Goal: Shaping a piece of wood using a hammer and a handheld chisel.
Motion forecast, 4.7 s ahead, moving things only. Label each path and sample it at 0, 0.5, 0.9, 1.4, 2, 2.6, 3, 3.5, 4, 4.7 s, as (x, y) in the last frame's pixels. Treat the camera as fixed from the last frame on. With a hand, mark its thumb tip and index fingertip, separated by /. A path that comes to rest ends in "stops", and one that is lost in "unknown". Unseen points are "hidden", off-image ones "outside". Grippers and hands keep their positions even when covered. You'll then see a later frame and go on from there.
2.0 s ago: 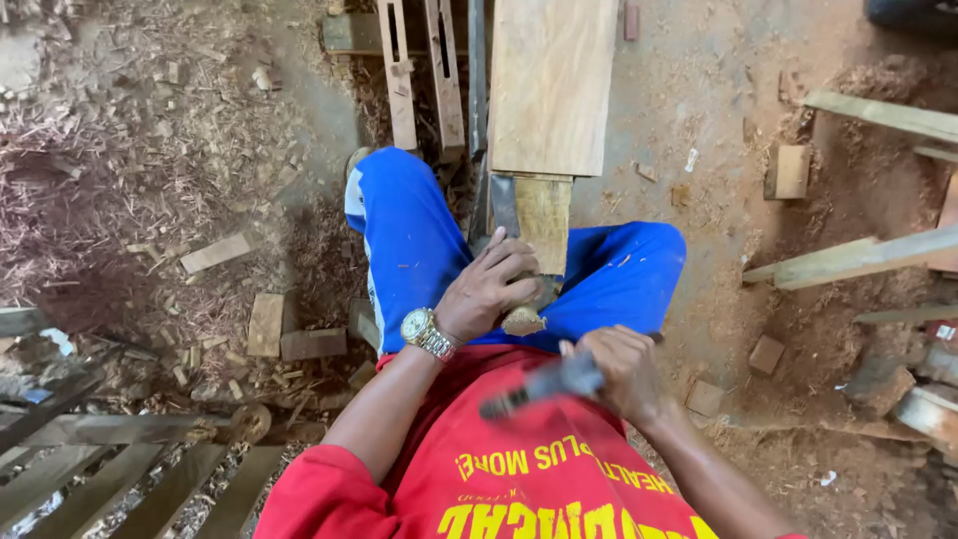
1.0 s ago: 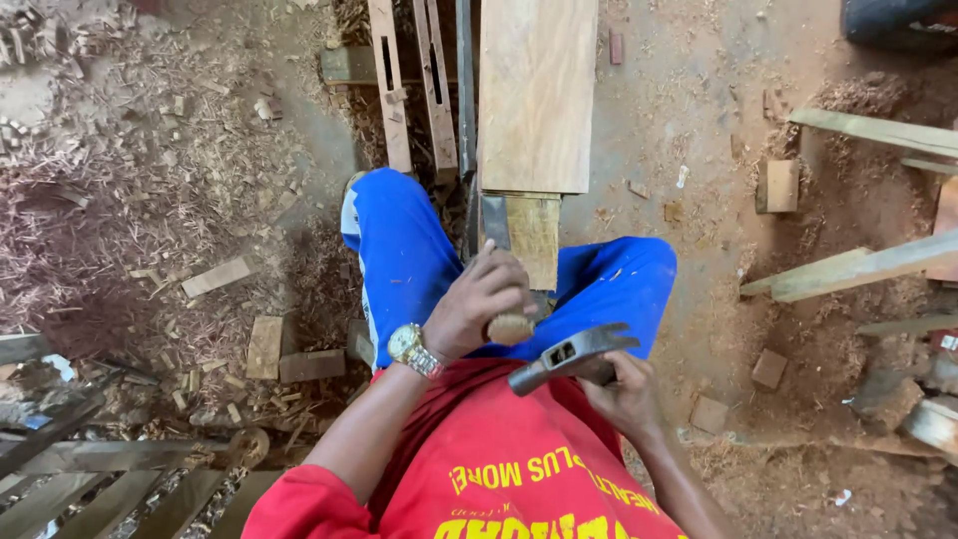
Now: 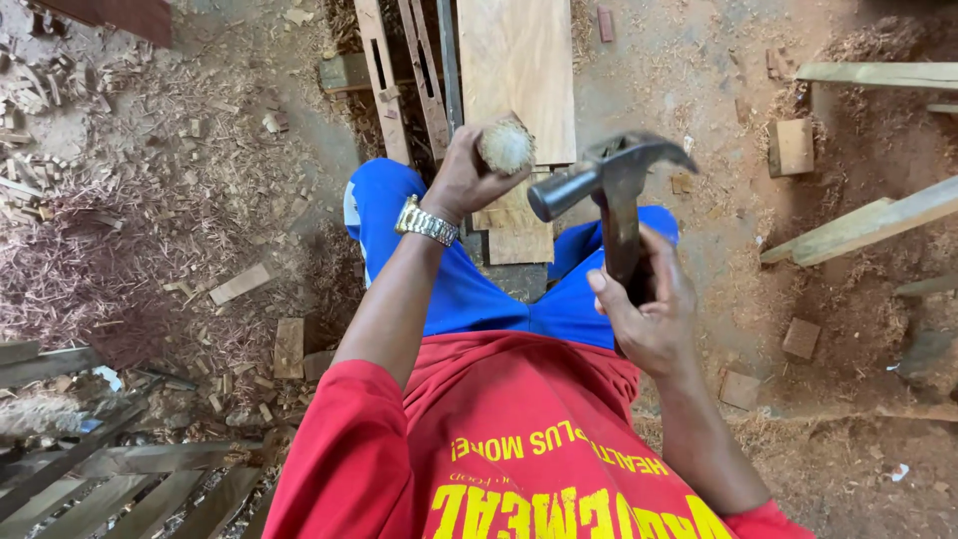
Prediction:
claw hammer with dark handle: (620, 225) (561, 196) (585, 211) (598, 211) (557, 199) (621, 245) (635, 322) (604, 352) (595, 339) (632, 325)
wide chisel with wooden handle: (501, 157) (501, 176) (483, 159) (505, 161) (496, 152) (494, 142) (511, 233) (497, 262) (499, 266) (496, 256)
left hand: (528, 170)/(508, 120) (516, 189)/(506, 139) (495, 150)/(502, 135) (532, 174)/(519, 133) (495, 126)/(514, 128) (535, 158)/(526, 146) (525, 282)/(536, 253) (506, 309)/(523, 300) (507, 314)/(521, 308) (507, 307)/(529, 304)
right hand: (595, 274)/(625, 227) (558, 237)/(579, 183) (569, 254)/(595, 210) (577, 255)/(606, 210) (552, 241)/(571, 200) (590, 274)/(613, 274) (608, 320)/(624, 316) (584, 345)/(607, 342) (609, 331)/(603, 328) (609, 358)/(621, 347)

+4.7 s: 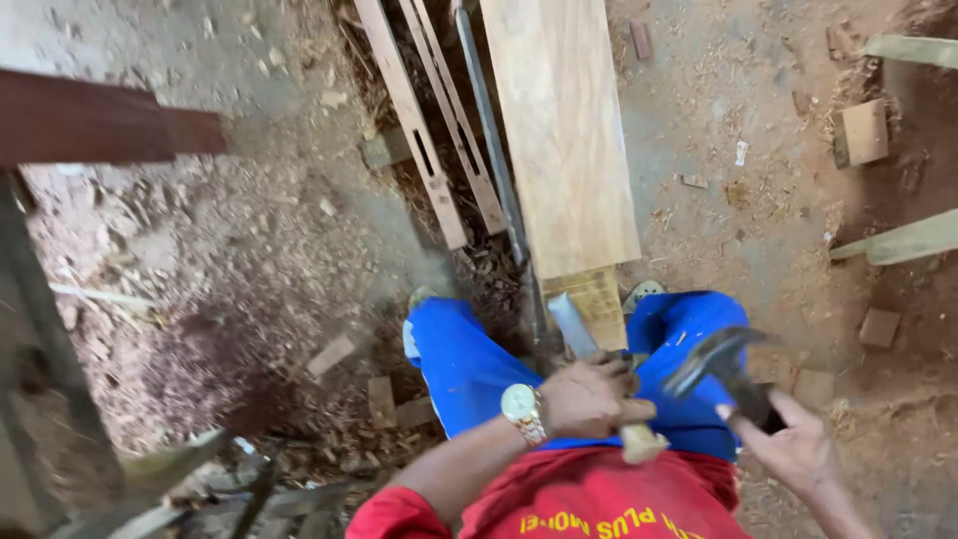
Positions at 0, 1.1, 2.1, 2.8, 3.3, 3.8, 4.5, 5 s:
claw hammer with dark handle: (738, 385) (576, 446) (590, 404) (584, 425) (568, 460) (559, 450) (544, 416) (546, 432)
wide chisel with wooden handle: (602, 374) (408, 341) (548, 346) (562, 357) (564, 355) (563, 353) (560, 355) (565, 366)
left hand: (628, 424)/(646, 417) (439, 399)/(468, 377) (556, 406)/(572, 375) (556, 406)/(580, 388) (560, 400)/(580, 379) (559, 399)/(581, 379) (555, 398)/(584, 381) (555, 406)/(589, 399)
right hand: (724, 422)/(733, 408) (568, 433)/(577, 433) (577, 397)/(577, 415) (568, 416)/(585, 430) (560, 436)/(581, 446) (545, 426)/(567, 433) (528, 400)/(552, 404) (531, 412)/(553, 417)

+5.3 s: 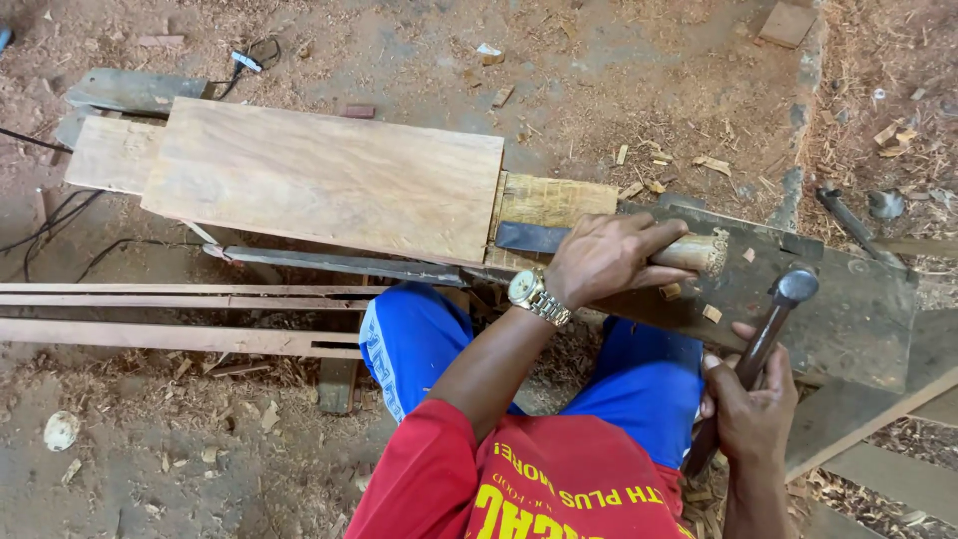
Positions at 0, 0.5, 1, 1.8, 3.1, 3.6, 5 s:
claw hammer with dark handle: (757, 352) (712, 330) (694, 331) (704, 340) (714, 294) (712, 299) (757, 323)
wide chisel with wooden handle: (611, 246) (609, 242) (608, 242) (608, 241) (616, 211) (612, 214) (612, 194)
left hand: (679, 282)/(682, 226) (681, 272)/(674, 223) (672, 274)/(667, 222) (674, 277)/(671, 213) (688, 238)/(678, 192) (684, 237)/(671, 194) (687, 224)/(685, 171)
right hand: (710, 360)/(736, 327) (672, 340)/(695, 304) (661, 343)/(682, 311) (667, 351)/(687, 319) (675, 311)/(689, 279) (677, 311)/(689, 286) (710, 333)/(729, 308)

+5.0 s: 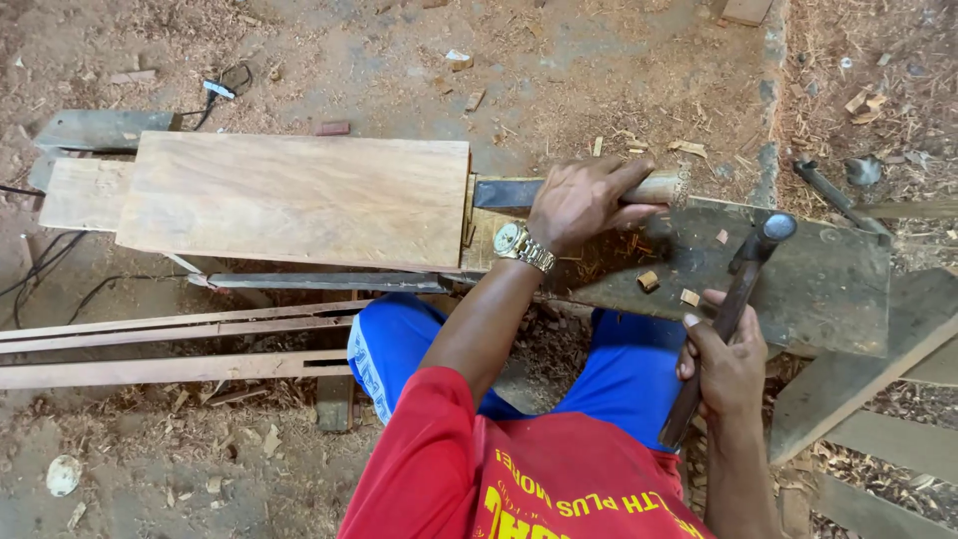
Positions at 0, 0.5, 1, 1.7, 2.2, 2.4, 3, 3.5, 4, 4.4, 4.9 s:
claw hammer with dark handle: (733, 307) (680, 262) (674, 267) (728, 300) (692, 246) (741, 242) (697, 263) (747, 285) (738, 210) (808, 65) (595, 72)
wide chisel with wooden handle: (581, 192) (583, 186) (573, 185) (587, 186) (589, 172) (584, 175) (572, 167) (475, 96) (487, 114) stops
left hand: (655, 215)/(649, 163) (656, 204)/(645, 160) (646, 203)/(634, 154) (660, 212)/(655, 158) (663, 189)/(654, 141) (657, 191)/(648, 146) (642, 179)/(635, 137) (508, 64)/(493, 49) (538, 84)/(527, 61) (539, 88)/(517, 63) (537, 97)/(512, 67)
right hand: (689, 321)/(706, 294) (644, 280)/(654, 249) (641, 281)/(654, 250) (687, 310)/(706, 282) (660, 266)/(671, 234) (697, 255)/(719, 223) (662, 276)/(678, 262) (704, 302)/(735, 251) (692, 249)/(727, 188) (752, 104)/(802, 58) (625, 129)/(610, 62)

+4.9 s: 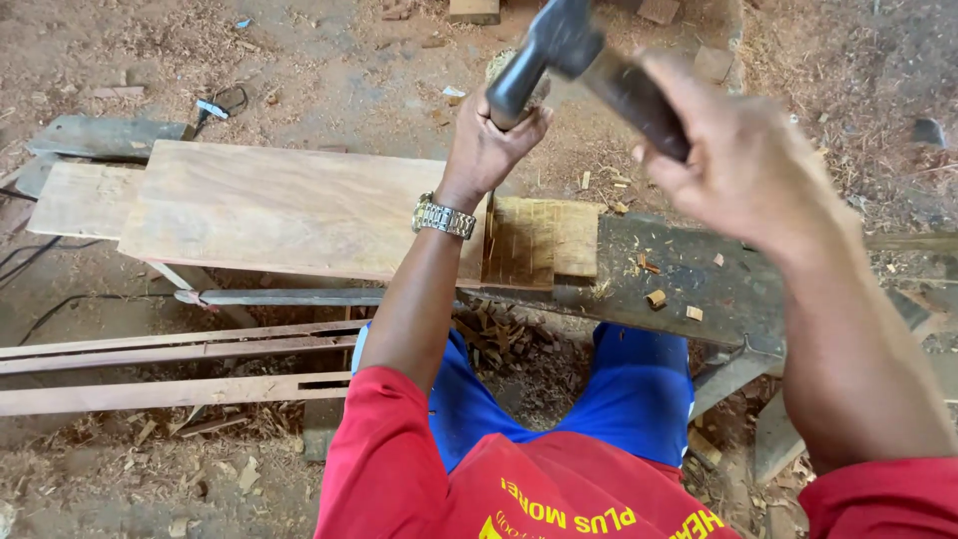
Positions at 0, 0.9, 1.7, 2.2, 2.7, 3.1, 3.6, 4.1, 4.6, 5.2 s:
claw hammer with dark handle: (626, 93) (683, 159) (768, 128) (604, 105) (696, 151) (771, 133) (851, 151) (692, 173) (769, 158) (837, 182)
wide chisel with wooden handle: (501, 135) (508, 138) (516, 145) (502, 142) (519, 139) (516, 147) (509, 147) (468, 123) (515, 159) (517, 177)
left hand: (552, 120)/(527, 93) (557, 108)/(535, 80) (571, 125)/(552, 91) (559, 126)/(542, 89) (574, 129)/(558, 92) (570, 130)/(554, 98) (564, 131)/(546, 102) (497, 85)/(485, 83) (568, 147)/(553, 122) (570, 173)/(560, 133)
right hand: (651, 143)/(640, 86) (666, 207)/(685, 130) (716, 182)/(754, 117) (632, 176)/(622, 112) (678, 192)/(696, 145) (719, 188)/(757, 146) (779, 166)/(783, 152) (669, 221)/(694, 153) (713, 205)/(753, 174) (760, 187)/(796, 149)

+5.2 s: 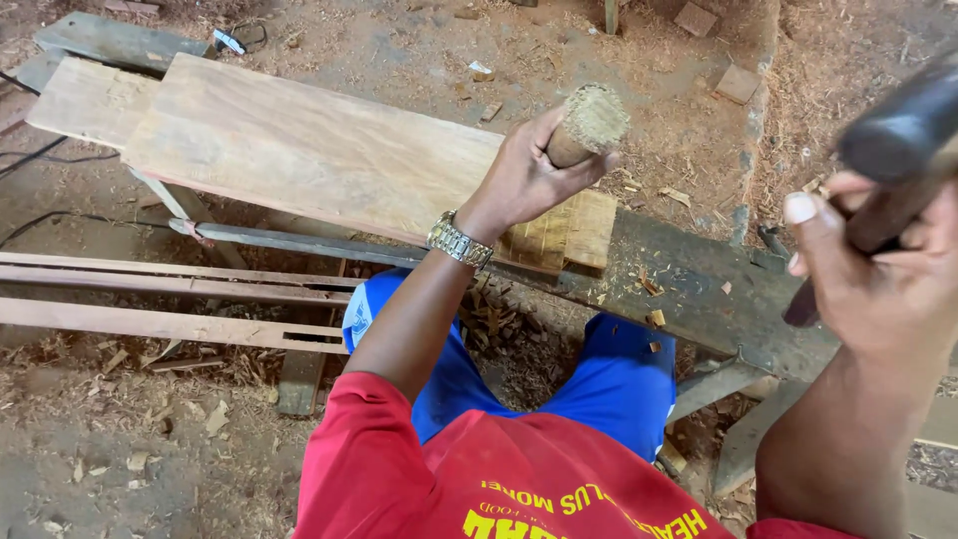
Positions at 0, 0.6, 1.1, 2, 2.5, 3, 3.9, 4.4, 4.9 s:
claw hammer with dark handle: (891, 210) (650, 174) (769, 193) (759, 358) (771, 366) (778, 337) (724, 273) (723, 272) (720, 292)
wide chisel with wooden handle: (558, 162) (540, 152) (566, 153) (524, 253) (640, 236) (625, 192) (616, 186) (623, 187) (625, 202)
left hand: (614, 166)/(610, 124) (587, 170)/(576, 135) (623, 153)/(612, 123) (576, 234)/(571, 182) (694, 275)/(718, 240) (677, 212)/(701, 171) (667, 206)/(692, 167) (668, 201)/(692, 170) (696, 216)/(703, 184)
right hand: (810, 205)/(854, 172) (678, 232)/(696, 205) (717, 239)/(761, 227) (718, 362)/(732, 356) (729, 363)/(745, 353) (738, 336)/(754, 321) (689, 281)/(703, 269) (680, 277)/(693, 268) (682, 291)/(693, 280)

